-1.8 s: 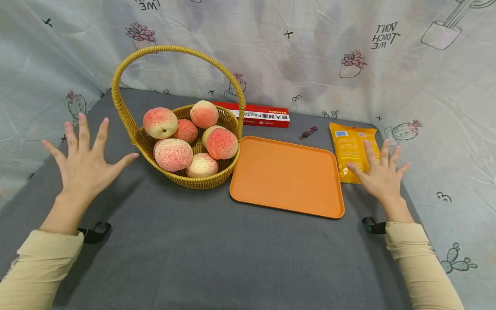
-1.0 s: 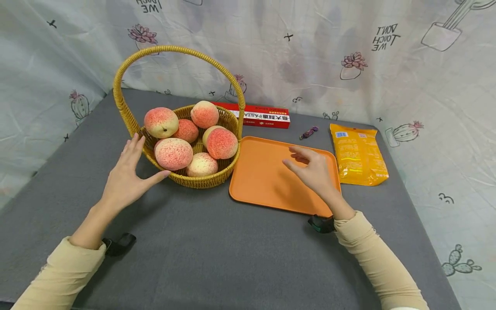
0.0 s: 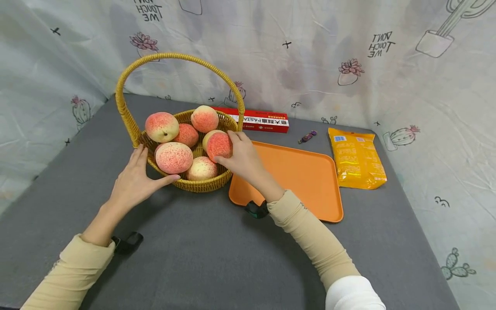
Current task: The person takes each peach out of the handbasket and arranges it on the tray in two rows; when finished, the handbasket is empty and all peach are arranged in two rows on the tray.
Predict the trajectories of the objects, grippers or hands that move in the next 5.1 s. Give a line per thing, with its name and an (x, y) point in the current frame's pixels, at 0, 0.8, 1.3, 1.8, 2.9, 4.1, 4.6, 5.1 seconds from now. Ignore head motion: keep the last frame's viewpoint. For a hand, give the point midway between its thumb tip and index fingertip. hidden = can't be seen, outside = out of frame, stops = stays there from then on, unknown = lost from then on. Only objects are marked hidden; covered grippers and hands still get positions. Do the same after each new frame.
red peach: (220, 147) (222, 150) (222, 150) (234, 144) (261, 137) (252, 143) stops
right hand: (218, 144) (218, 149) (218, 150) (231, 144) (259, 135) (249, 144) (251, 143) (237, 144)

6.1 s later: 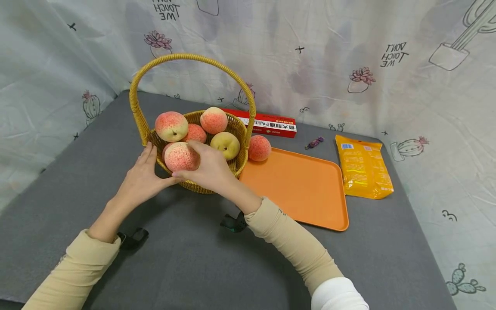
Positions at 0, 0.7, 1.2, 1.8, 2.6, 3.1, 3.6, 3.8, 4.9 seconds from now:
pink speckled peach: (182, 158) (182, 157) (194, 149) (231, 149) (271, 146) (284, 150) (283, 158) (284, 156) (284, 152)
right hand: (175, 158) (175, 156) (193, 143) (233, 143) (274, 140) (285, 146) (283, 154) (286, 147) (284, 149)

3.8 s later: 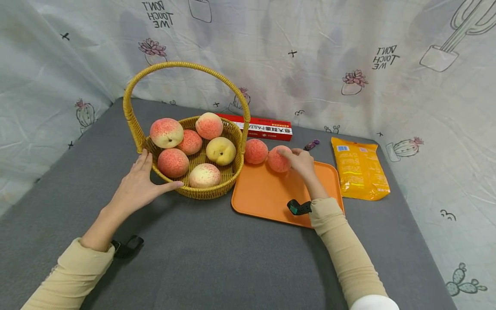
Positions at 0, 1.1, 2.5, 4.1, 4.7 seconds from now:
pale cream peach: (205, 177) (205, 177) (205, 177) (205, 173) (219, 161)
right hand: (281, 151) (279, 152) (233, 149) (200, 174) (221, 158)

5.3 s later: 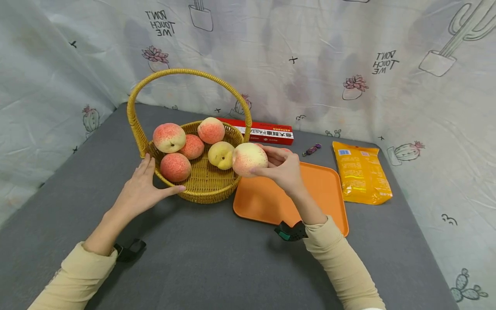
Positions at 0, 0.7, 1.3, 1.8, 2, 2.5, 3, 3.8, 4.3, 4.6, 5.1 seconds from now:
pale cream peach: (250, 160) (288, 162) (309, 163) stops
right hand: (254, 158) (298, 162) (315, 163) (318, 165) (314, 166) (310, 164) (309, 164) (308, 165) (299, 154) (272, 156) (223, 159)

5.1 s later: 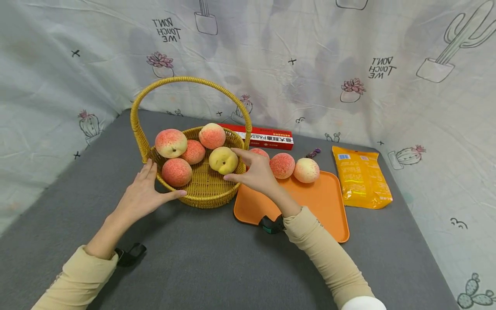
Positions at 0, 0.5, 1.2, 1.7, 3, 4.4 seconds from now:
yellow peach: (223, 160) (222, 160) (219, 160) (213, 161) (239, 159) (297, 166)
right hand: (223, 164) (212, 155) (213, 161) (205, 162) (239, 156) (298, 164)

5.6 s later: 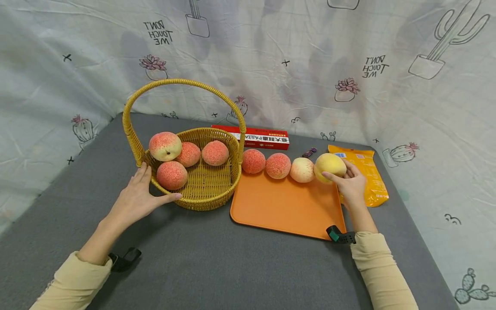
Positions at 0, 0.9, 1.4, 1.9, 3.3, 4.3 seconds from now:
right hand: (333, 167) (326, 168) (325, 171) (333, 170) (293, 160) (210, 151)

